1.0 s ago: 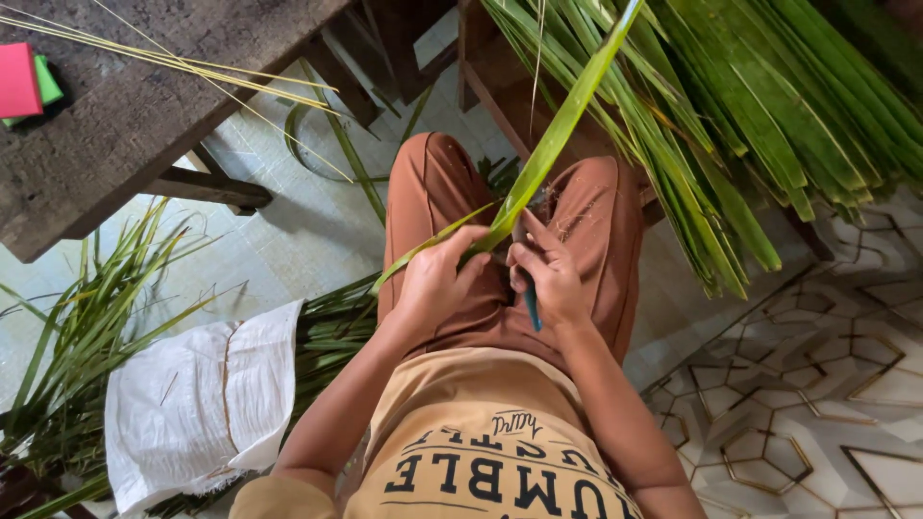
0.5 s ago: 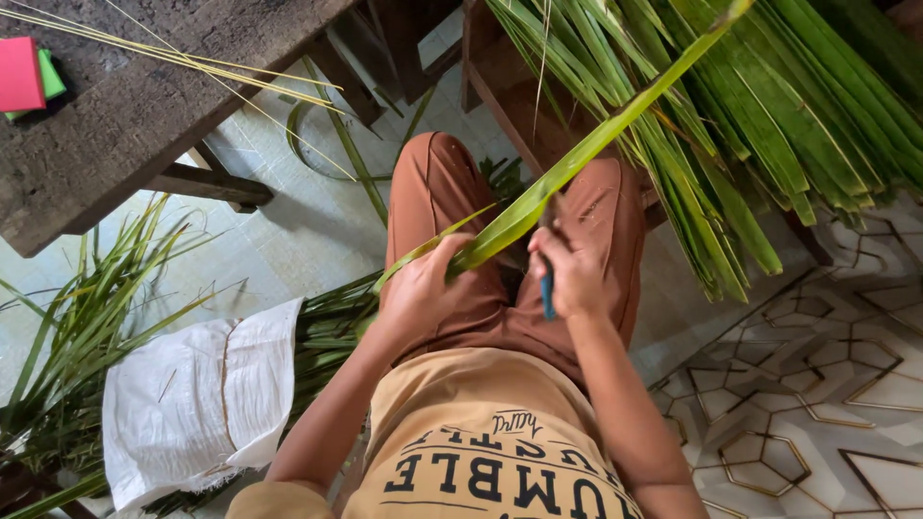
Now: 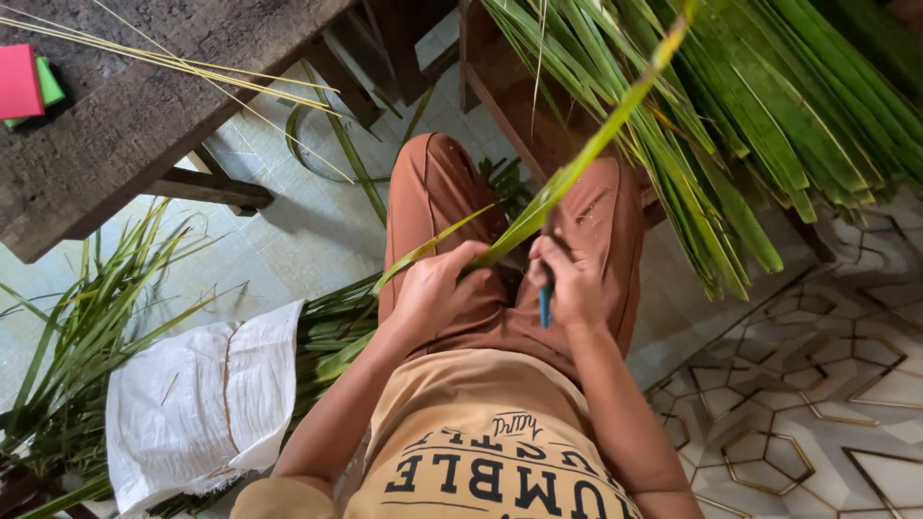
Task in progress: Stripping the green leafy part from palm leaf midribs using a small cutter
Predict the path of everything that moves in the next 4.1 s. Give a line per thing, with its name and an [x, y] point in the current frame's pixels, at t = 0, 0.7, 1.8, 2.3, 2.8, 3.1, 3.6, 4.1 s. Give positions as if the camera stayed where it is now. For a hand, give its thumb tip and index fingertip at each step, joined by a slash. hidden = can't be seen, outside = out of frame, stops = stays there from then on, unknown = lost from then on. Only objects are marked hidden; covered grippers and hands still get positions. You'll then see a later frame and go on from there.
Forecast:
small cutter with blue handle: [547, 274] [538, 282] [542, 280] [532, 282] [566, 262] [536, 276] [552, 266] [560, 264]
single green palm leaf: [537, 211] [531, 226] [534, 225] [528, 226] [522, 243] [518, 240] [505, 260] [507, 260]
left hand: [486, 280]/[485, 256] [493, 280]/[492, 256] [500, 276]/[508, 253] [526, 297]/[514, 226] [476, 293]/[487, 264] [515, 272]/[518, 230] [496, 288]/[503, 249] [490, 278]/[505, 257]
right hand: [544, 240]/[558, 203] [539, 249]/[539, 219] [538, 250]/[547, 218] [532, 260]/[547, 221] [563, 242]/[582, 200] [531, 261]/[549, 220] [547, 251]/[565, 210] [559, 246]/[575, 202]

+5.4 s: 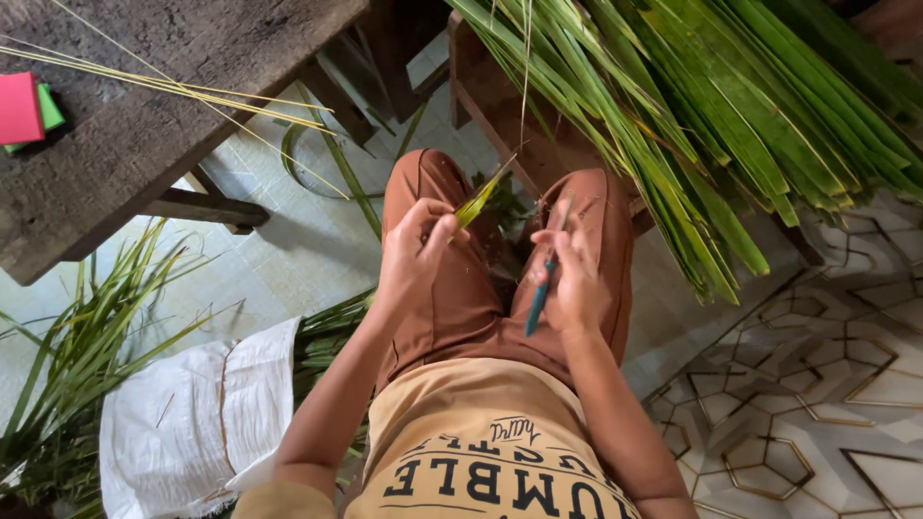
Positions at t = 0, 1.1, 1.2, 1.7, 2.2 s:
small cutter with blue handle: [547, 274] [506, 289] [506, 289] [553, 272] [582, 284]
single green palm leaf: [467, 211] [475, 245] [475, 248] [482, 265] [450, 247]
left hand: [453, 220]/[454, 212] [472, 258]/[476, 252] [474, 259]/[479, 256] [460, 283]/[466, 282] [440, 273]/[439, 266]
right hand: [563, 233]/[565, 205] [496, 286]/[498, 230] [498, 287]/[500, 239] [551, 263]/[554, 216] [578, 244]/[588, 192]

